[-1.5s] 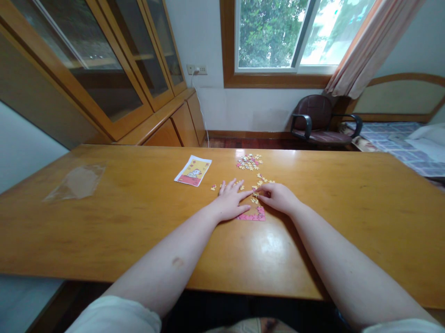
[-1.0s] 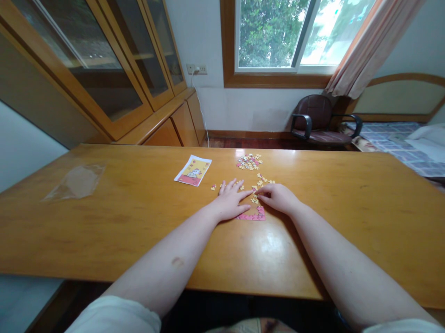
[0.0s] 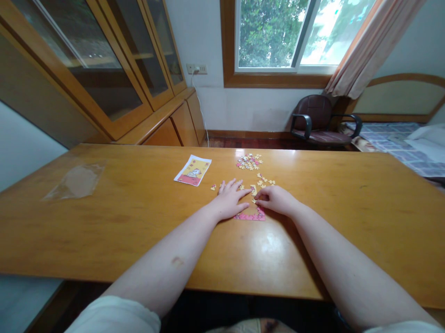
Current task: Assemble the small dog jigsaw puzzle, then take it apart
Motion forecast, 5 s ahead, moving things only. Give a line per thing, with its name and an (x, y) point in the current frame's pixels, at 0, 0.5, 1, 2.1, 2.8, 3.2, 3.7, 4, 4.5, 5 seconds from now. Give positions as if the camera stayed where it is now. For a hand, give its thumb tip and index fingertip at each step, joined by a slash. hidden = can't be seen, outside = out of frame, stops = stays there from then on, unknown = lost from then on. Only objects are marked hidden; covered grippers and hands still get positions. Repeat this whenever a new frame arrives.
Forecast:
right hand: (257, 202)/(256, 202) (257, 199)/(255, 198) (260, 195)/(259, 198) (255, 197)/(253, 189) (276, 173)/(269, 181) (281, 172)/(272, 183) (283, 172)/(276, 185) (272, 179)/(271, 183) (272, 175)/(272, 187) (274, 174)/(271, 186)

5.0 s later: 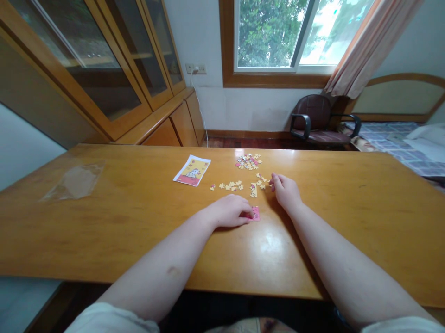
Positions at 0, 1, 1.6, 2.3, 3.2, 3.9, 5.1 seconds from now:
pink assembled puzzle section: (252, 216) (241, 218) stops
yellow puzzle piece: hidden (235, 185) (232, 186) (238, 195) (231, 196) stops
left hand: (251, 222)/(252, 223) (234, 189)/(236, 188) (229, 189)/(233, 190) (237, 193)/(236, 194) (226, 191)/(231, 190) (211, 186)/(213, 185) (206, 189)/(208, 188)
right hand: (273, 174)/(271, 186) (270, 175)/(269, 187) (265, 179)/(265, 189) stops

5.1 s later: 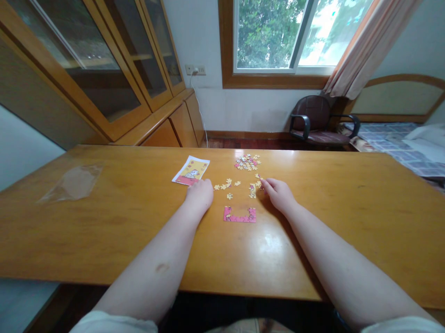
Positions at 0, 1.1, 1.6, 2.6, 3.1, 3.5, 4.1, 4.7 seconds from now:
yellow and pink puzzle piece: (211, 186) (229, 189) stops
yellow puzzle piece: (229, 181) (229, 181) (229, 181) (229, 181) (228, 182) (220, 180) (216, 180) (216, 181)
left hand: (205, 190)/(207, 189) (229, 187)/(230, 187) (230, 187)/(230, 187) (226, 187)/(231, 186) (223, 184)/(229, 180) (216, 181)/(220, 178) (217, 182)/(217, 181) (216, 183)/(217, 182)

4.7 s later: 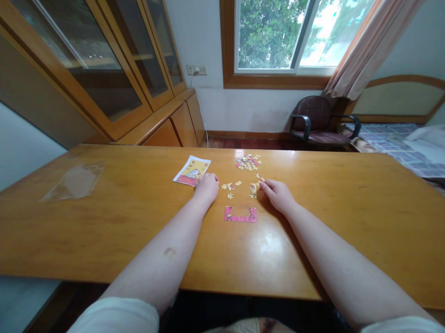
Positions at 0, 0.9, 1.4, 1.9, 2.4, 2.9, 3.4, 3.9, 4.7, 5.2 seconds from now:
pink assembled puzzle section: (241, 218) (241, 218) (249, 218) (249, 218) (250, 218) (246, 218) stops
yellow puzzle piece: (217, 180) (248, 201) (251, 198) (251, 206) stops
left hand: (217, 182)/(218, 182) (247, 202)/(246, 195) (244, 216)/(250, 218) (244, 217)/(251, 217) (248, 220)/(252, 216) (248, 209)/(249, 207) (214, 188)/(217, 184) (216, 192)/(216, 189) (218, 195)/(216, 192) (221, 193)/(223, 189)
right hand: (260, 183)/(263, 193) (247, 204)/(250, 204) (254, 199)/(256, 201) (256, 206)/(256, 207) (255, 206)/(256, 206) (255, 204)/(255, 204) (254, 200)/(257, 202) stops

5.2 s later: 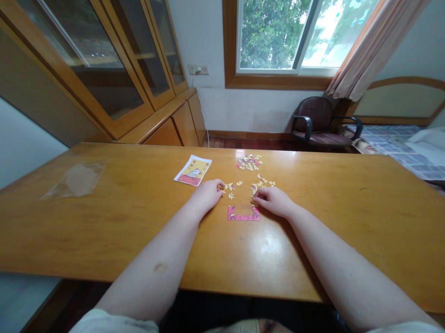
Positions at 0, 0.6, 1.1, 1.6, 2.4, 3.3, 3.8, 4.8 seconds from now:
yellow puzzle piece: (223, 191) (232, 201) (232, 203) (231, 204) (231, 204) (231, 206) (230, 207) hidden
yellow puzzle piece: (226, 186) (226, 186) (226, 186) (226, 186) (226, 186) (226, 186) (225, 188) (248, 196)
left hand: (222, 193)/(224, 190) (233, 203)/(232, 202) (230, 202)/(231, 202) (229, 203)/(230, 201) (229, 200)/(229, 200) (219, 187)/(220, 181) (223, 189)/(225, 187) (246, 198)/(244, 197)
right hand: (254, 200)/(256, 203) (254, 200)/(256, 203) (254, 200)/(256, 203) (256, 202)/(256, 203) (253, 215)/(254, 205) (255, 198)/(260, 201) (252, 209)/(256, 208) (250, 201)/(249, 195)

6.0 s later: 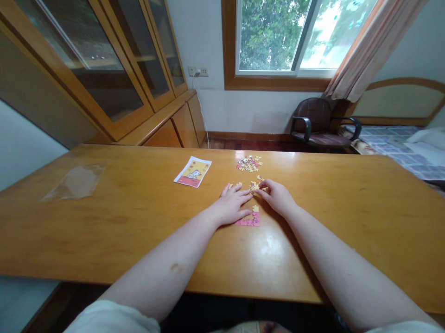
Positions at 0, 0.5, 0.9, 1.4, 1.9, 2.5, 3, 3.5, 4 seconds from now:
left hand: (252, 213)/(255, 197) (253, 221)/(260, 215) (251, 209)/(252, 196) (250, 210)/(251, 193) (250, 209)/(251, 192) (248, 208)/(248, 191) (249, 208)/(249, 192) (252, 212)/(254, 196) (252, 213)/(255, 197)
right hand: (256, 190)/(259, 191) (258, 190)/(260, 189) (257, 193)/(258, 191) (256, 198)/(257, 196) (257, 198)/(253, 195) (255, 199)/(250, 194) (254, 199)/(251, 193) (263, 188)/(261, 184) (282, 183)/(278, 186)

